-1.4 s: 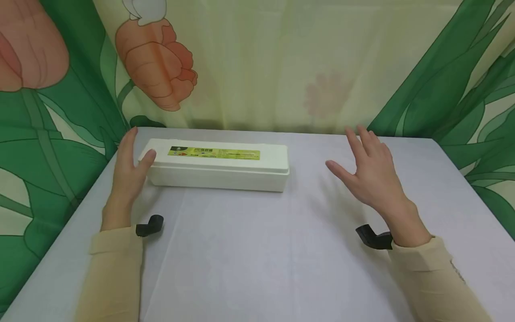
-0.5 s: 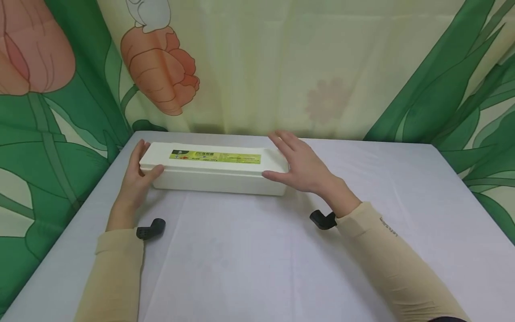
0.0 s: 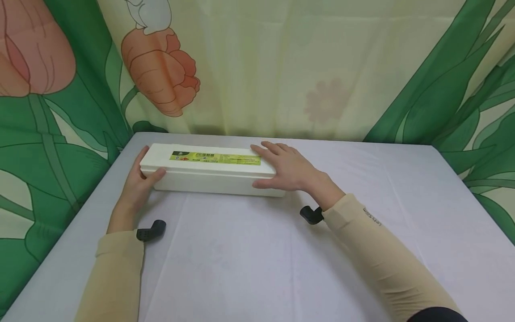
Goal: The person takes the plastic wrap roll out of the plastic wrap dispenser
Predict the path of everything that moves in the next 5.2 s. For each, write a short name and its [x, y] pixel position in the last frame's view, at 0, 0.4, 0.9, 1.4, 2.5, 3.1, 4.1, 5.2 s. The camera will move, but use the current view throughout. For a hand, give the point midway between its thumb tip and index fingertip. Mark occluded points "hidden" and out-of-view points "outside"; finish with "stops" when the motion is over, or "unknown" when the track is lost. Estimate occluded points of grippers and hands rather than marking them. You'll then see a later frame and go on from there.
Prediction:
white dispenser lid with yellow-green label: [215, 160] [216, 160] [228, 143] [253, 137] [287, 139] [302, 142] [320, 151] [340, 161]
left hand: [155, 156] [158, 156] [160, 155] [164, 156] stops
right hand: [255, 165] [255, 164] [275, 155] [300, 152] [331, 158] [345, 161] [361, 172] [379, 183]

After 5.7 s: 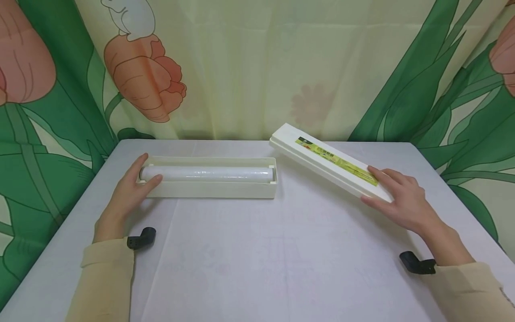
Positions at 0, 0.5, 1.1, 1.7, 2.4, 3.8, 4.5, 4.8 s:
white dispenser lid with yellow-green label: [334, 163] [342, 167] [349, 173] [355, 177] [356, 180] [355, 185] stops
right hand: [370, 183] [376, 187] [383, 191] [386, 195] [384, 198] [361, 180] [340, 166] [329, 161]

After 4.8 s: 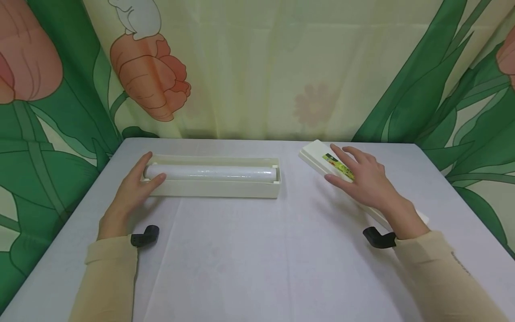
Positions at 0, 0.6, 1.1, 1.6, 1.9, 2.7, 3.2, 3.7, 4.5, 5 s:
right hand: [333, 161] [307, 155] [287, 155] [268, 159] [262, 160] [255, 169] [254, 174] [254, 171] [252, 163] [248, 172]

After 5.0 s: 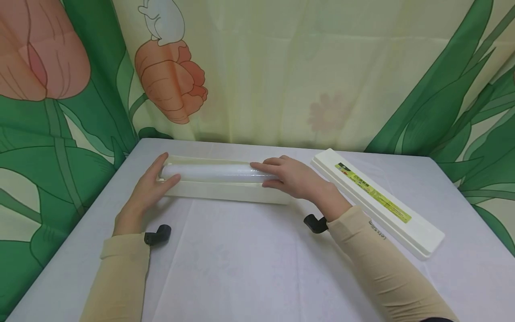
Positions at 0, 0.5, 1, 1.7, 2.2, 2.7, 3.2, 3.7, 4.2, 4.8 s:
plastic wrap roll: [225, 173] [225, 172] [225, 172] [235, 166] [248, 163] [264, 159] [280, 157] [296, 159] [311, 161] [325, 171]
right hand: [261, 176] [261, 176] [261, 175] [274, 171] [292, 171] [306, 170] [323, 172] [338, 177] [352, 183] [365, 194]

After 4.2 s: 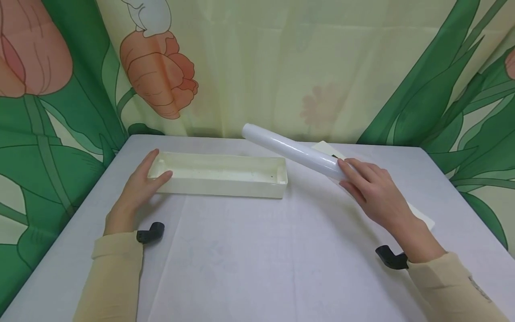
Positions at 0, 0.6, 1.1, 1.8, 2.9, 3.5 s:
plastic wrap roll: [303, 155] [317, 164] [328, 172] [334, 183] [332, 195] [332, 195]
right hand: [344, 175] [357, 186] [362, 196] [368, 204] [360, 225] [361, 224]

